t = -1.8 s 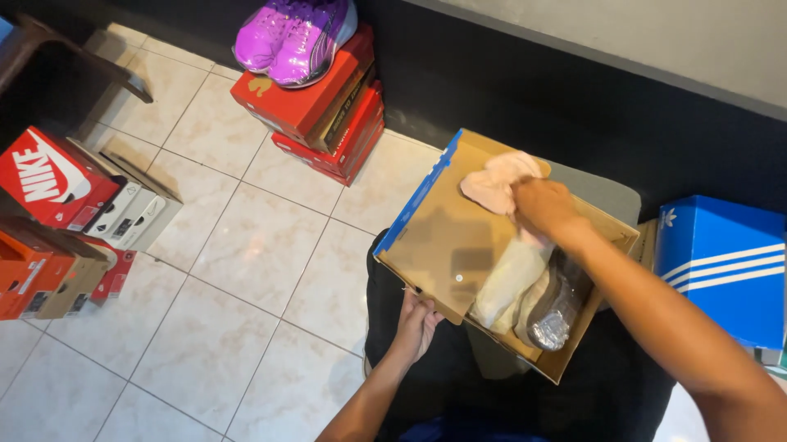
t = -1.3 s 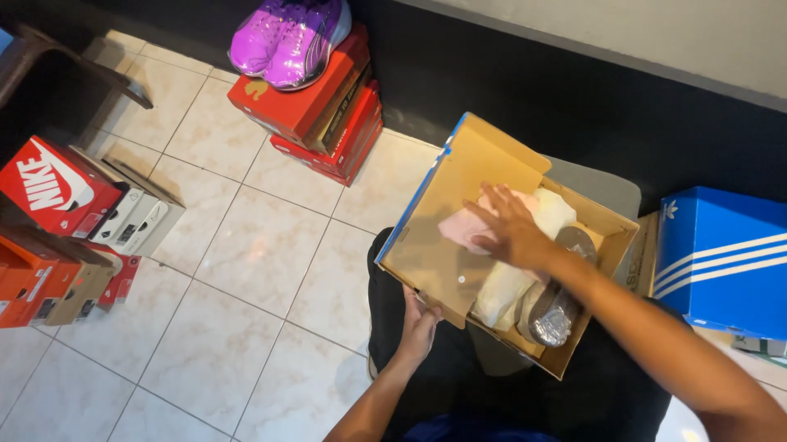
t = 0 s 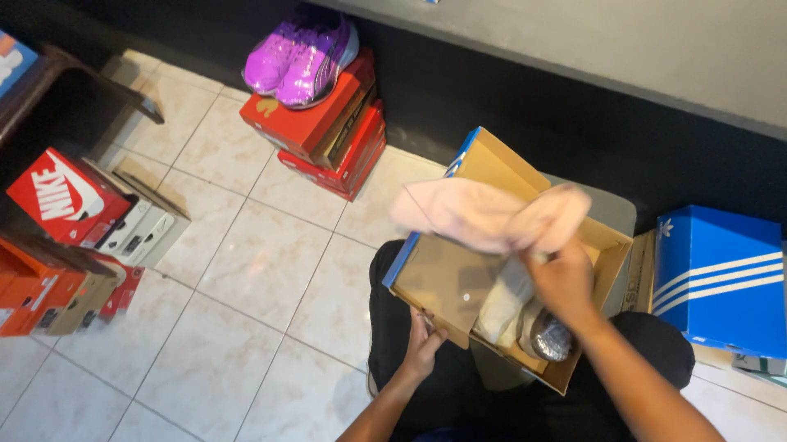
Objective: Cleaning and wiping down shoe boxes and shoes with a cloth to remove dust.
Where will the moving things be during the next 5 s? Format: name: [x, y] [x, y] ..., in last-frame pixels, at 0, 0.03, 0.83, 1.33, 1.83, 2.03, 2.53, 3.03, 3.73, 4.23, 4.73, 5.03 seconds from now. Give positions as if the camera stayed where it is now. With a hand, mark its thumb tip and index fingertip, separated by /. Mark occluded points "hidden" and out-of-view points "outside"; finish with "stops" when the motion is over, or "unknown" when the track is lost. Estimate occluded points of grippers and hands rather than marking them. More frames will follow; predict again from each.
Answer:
pink cloth: [486, 216] [477, 224] [432, 216] [508, 175] [477, 256] [466, 261] [469, 271] [477, 228] [477, 255] [474, 247] [481, 233] [476, 223]
left hand: [444, 330]/[431, 303] [444, 331]/[432, 303] [447, 329]/[434, 300] [447, 327]/[429, 291] [439, 324]/[427, 303] [440, 324]/[426, 292] [442, 321]/[428, 294] [445, 321]/[432, 289] [441, 321]/[427, 289] stops
right hand: [522, 245]/[530, 245] [503, 259]/[508, 250] [459, 207]/[451, 193] [530, 210]/[540, 199] [477, 303]/[476, 288] [464, 314]/[475, 287] [470, 304]/[470, 305] [469, 275]/[475, 261] [490, 250]/[496, 257] [463, 284]/[484, 252] [497, 239]/[499, 235] [472, 255]/[493, 223]

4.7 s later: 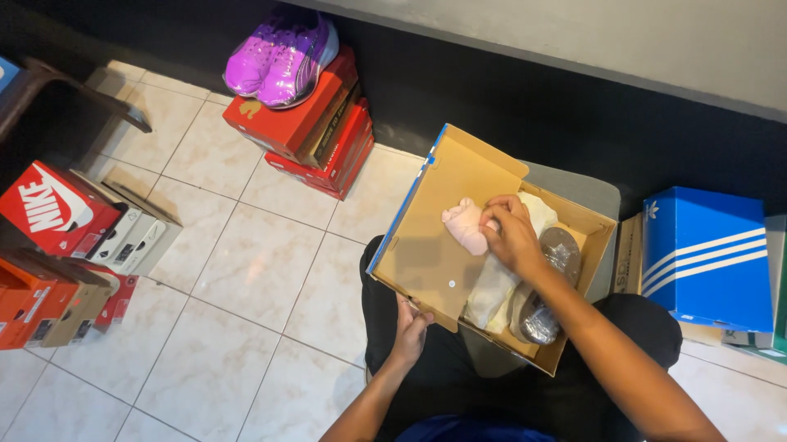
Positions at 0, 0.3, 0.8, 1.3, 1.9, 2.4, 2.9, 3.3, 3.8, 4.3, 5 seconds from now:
pink cloth: [466, 226] [460, 216] [449, 158] [402, 258] [408, 284] [515, 192] [542, 287] [546, 337] [556, 208] [614, 308] [656, 355]
blue Adidas shoe box with hinged lid: [494, 249] [494, 246] [502, 259] [496, 254] [504, 253] [490, 254] [538, 271] [530, 276] [537, 280] [544, 247] [554, 214]
plastic-wrapped white sneaker with brown sole: [550, 282] [550, 282] [550, 282] [550, 282] [550, 282] [550, 282] [550, 282] hidden hidden hidden [566, 261]
left hand: [432, 314]/[414, 281] [432, 312]/[415, 281] [438, 316]/[419, 281] [435, 316]/[413, 281] [439, 322]/[418, 286] [438, 328]/[419, 290] [475, 345]/[466, 302] [524, 424]/[540, 423] [514, 372]/[514, 370] [448, 249]/[447, 251] [494, 270]/[497, 240]
right hand: [482, 230]/[484, 226] [458, 248]/[476, 214] [454, 181]/[455, 147] [419, 278]/[402, 254] [416, 291]/[400, 270] [521, 203]/[524, 184] [560, 296]/[551, 260] [551, 345]/[539, 329] [560, 203]/[567, 196] [607, 313]/[627, 298] [669, 361]/[655, 343]

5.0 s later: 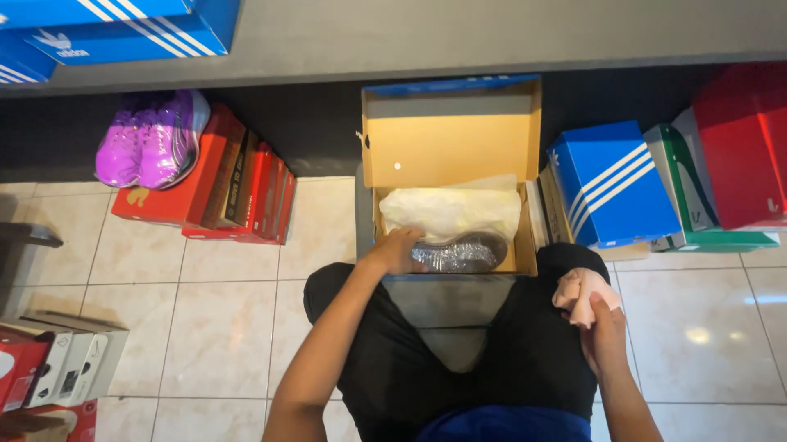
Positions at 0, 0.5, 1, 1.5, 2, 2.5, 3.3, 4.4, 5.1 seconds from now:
pink cloth: [583, 293] [584, 294] [581, 296] [575, 293] [466, 353] [460, 365] [447, 357] [456, 299] [462, 365]
plastic-wrapped white sneaker with brown sole: [455, 253] [462, 260] [450, 247] [376, 261] [367, 279] [420, 286] [443, 293] [447, 335] [428, 294]
left hand: [427, 271]/[420, 241] [432, 278]/[451, 239] [428, 266]/[424, 229] [354, 280]/[392, 275] [367, 292]/[402, 275] [399, 297]/[415, 289] [422, 310]/[438, 299] [431, 321]/[449, 312] [406, 307]/[414, 293]
right hand: [593, 296]/[580, 283] [597, 294]/[585, 295] [594, 293]/[584, 286] [586, 295]/[578, 296] [470, 362]/[479, 337] [460, 363]/[461, 340] [441, 356]/[446, 328] [446, 294]/[459, 278] [457, 368]/[472, 341]

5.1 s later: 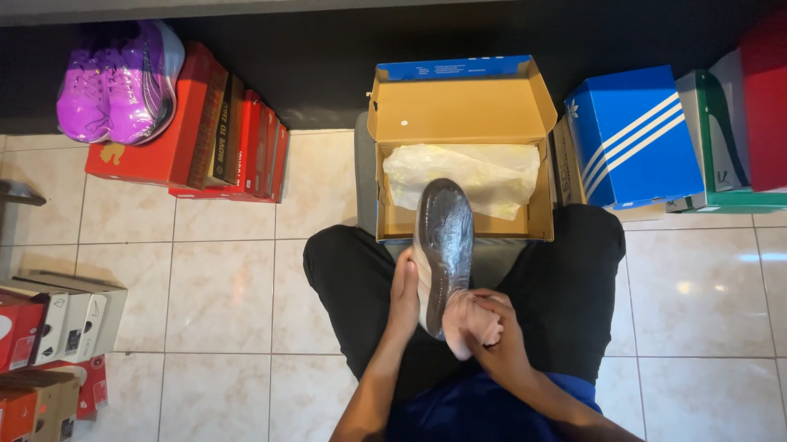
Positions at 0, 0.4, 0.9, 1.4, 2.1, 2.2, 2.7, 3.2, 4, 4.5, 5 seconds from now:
pink cloth: [470, 323] [547, 263] [485, 329] [471, 297] [491, 240] [515, 211] [511, 298] [532, 284] [476, 307] [470, 271] [501, 295]
plastic-wrapped white sneaker with brown sole: [443, 255] [487, 271] [442, 253] [463, 252] [481, 285] [482, 283] [460, 250] [498, 220] [459, 240] [472, 298] [449, 263]
left hand: [410, 264]/[418, 249] [437, 261]/[448, 245] [421, 268]/[448, 260] [436, 260]/[451, 259] [455, 282]/[468, 272] [448, 282]/[463, 274] [427, 262]/[445, 261] [489, 230]/[491, 185] [436, 258]/[438, 235] [457, 284]/[467, 260] [417, 273]/[443, 262]
right hand: [465, 326]/[481, 299] [546, 255]/[541, 243] [478, 331]/[489, 290] [468, 283]/[462, 282] [502, 246]/[513, 212] [511, 221]/[526, 195] [493, 310]/[509, 277] [505, 293]/[558, 274] [471, 310]/[489, 280] [483, 281]/[459, 260] [485, 315]/[502, 265]

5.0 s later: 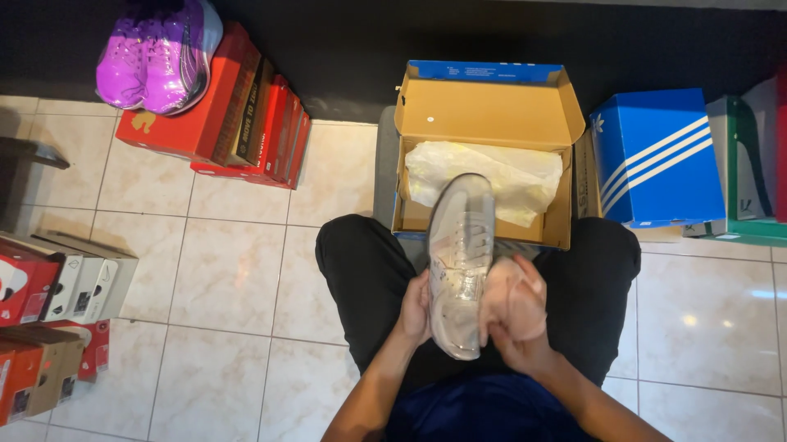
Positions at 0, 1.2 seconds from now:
left hand: [429, 272]/[455, 264] [437, 276]/[471, 268]
right hand: [495, 319]/[517, 271] [506, 302]/[517, 281]

